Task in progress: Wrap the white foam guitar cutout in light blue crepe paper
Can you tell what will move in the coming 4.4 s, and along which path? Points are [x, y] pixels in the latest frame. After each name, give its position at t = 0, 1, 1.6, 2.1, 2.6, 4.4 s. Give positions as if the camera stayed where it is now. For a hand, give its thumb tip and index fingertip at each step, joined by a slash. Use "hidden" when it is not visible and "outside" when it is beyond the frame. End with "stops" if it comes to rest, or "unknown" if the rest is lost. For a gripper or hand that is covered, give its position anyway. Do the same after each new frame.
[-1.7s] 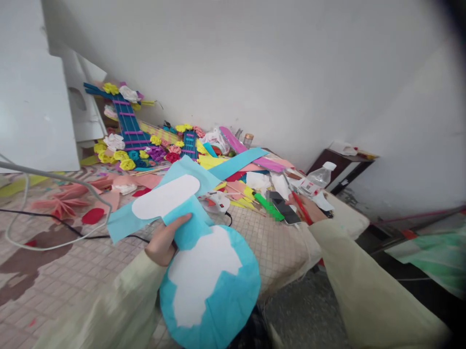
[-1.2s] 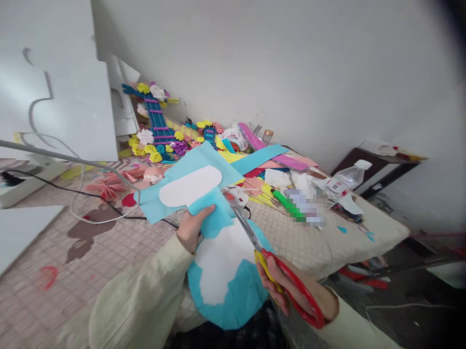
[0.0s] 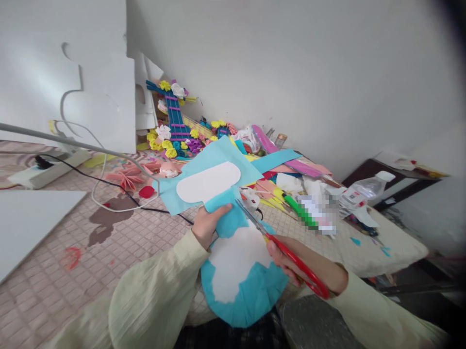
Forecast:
white foam guitar cutout with light blue crepe paper: [232, 231] [231, 233] [241, 229] [261, 248] [265, 252] [258, 248]
red and yellow scissors: [275, 244] hidden [280, 246] [292, 272] [295, 275] [288, 272]
left hand: [231, 204]/[226, 193] [234, 206]/[228, 197] [249, 198]/[243, 192] [273, 207]/[272, 214] [278, 212]/[270, 220] [266, 210]/[264, 212]

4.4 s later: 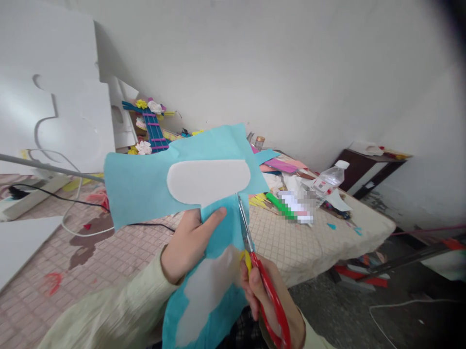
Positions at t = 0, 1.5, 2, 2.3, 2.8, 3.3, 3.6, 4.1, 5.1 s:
white foam guitar cutout with light blue crepe paper: [222, 242] [203, 226] [204, 227] [200, 226] [198, 228] [198, 228] [198, 228] [195, 225] [197, 228]
red and yellow scissors: [254, 260] [229, 224] [229, 221] [238, 213] [233, 186] [218, 186] [219, 186] [246, 175] [233, 205]
left hand: [227, 208]/[229, 211] [204, 198]/[205, 196] [203, 198]/[205, 197] [196, 199]/[197, 197] [190, 203]/[190, 199] [192, 204]/[192, 202] [192, 204]/[192, 201] [187, 201]/[187, 200] [193, 207]/[194, 216]
right hand: [248, 270]/[244, 282] [224, 210]/[226, 235] [224, 207]/[228, 232] [236, 200]/[233, 225] [219, 195]/[228, 195] [204, 195]/[216, 194] [203, 197]/[215, 194] [242, 174]/[249, 174] [234, 216]/[236, 206]

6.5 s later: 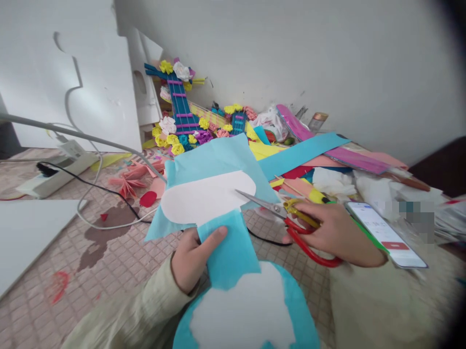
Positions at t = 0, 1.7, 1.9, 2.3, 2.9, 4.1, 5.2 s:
white foam guitar cutout with light blue crepe paper: [233, 270] [234, 266] [236, 267] [240, 259] [242, 252] [230, 266] [224, 267]
red and yellow scissors: [290, 217] [324, 232] stops
left hand: [226, 227]/[226, 237] [222, 213]/[215, 229] [224, 213]/[213, 234] [237, 232]/[235, 228] [230, 229]/[226, 227] [232, 237]/[230, 228] [228, 242]/[223, 233]
right hand: [286, 230]/[299, 228] [237, 223]/[246, 229] [239, 223]/[246, 228] [245, 214]/[250, 224] [246, 220]/[245, 221] [237, 232]/[239, 232] [236, 267]/[238, 249]

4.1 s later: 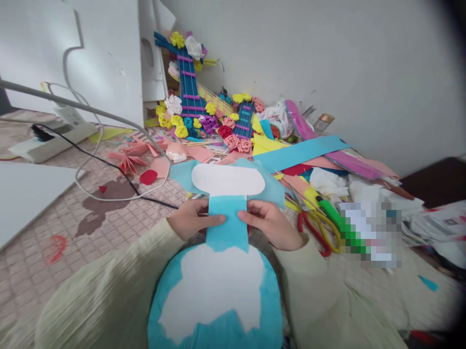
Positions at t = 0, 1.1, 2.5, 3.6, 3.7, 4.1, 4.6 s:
white foam guitar cutout with light blue crepe paper: [226, 244] [220, 245] [202, 245] stops
white hot glue gun: hidden [290, 202] [274, 188] [387, 188] [395, 178] [374, 172] [372, 176]
left hand: [231, 218]/[228, 212] [227, 223]/[221, 216] [191, 223]/[188, 219] [196, 216]/[190, 220] [194, 216]/[190, 218] [192, 219]/[201, 217] [208, 221]/[214, 223]
right hand: [237, 214]/[237, 216] [233, 245]/[235, 231] [273, 191]/[274, 188] [349, 179]/[359, 172] [344, 180]/[349, 177] [331, 184]/[334, 181] [328, 185]/[326, 185]

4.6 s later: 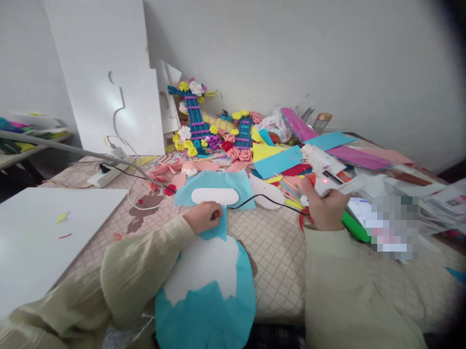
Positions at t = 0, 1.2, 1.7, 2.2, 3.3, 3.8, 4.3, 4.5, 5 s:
white hot glue gun: [322, 168] [277, 197] [259, 195] [252, 200] hidden hidden [249, 201] stops
right hand: [303, 180]/[304, 180] [268, 210]/[274, 204] [253, 203]/[254, 213] [247, 209]/[249, 218] unknown

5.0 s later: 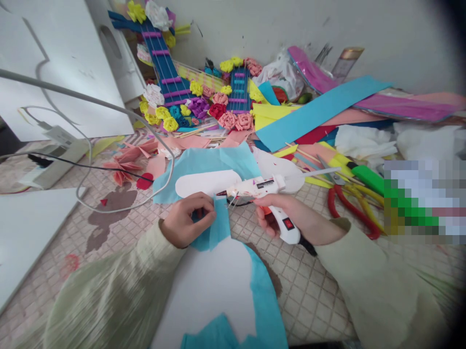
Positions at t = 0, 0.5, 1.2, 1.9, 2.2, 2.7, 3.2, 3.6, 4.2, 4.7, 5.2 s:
white hot glue gun: [263, 190] [282, 176] [311, 157] [300, 176] [296, 182] stops
thin wooden stick: hidden hidden hidden hidden hidden hidden hidden [362, 103] [239, 217] [230, 214] [238, 212]
left hand: [216, 212]/[214, 220] [220, 214]/[220, 218] [219, 217]/[225, 218] [217, 216]/[223, 217] [217, 216]/[222, 217] [216, 215]/[222, 218] [217, 216]/[223, 218] [218, 217]/[224, 219] stops
right hand: [254, 202]/[263, 219] [272, 187]/[279, 203] [312, 166]/[303, 173] unknown

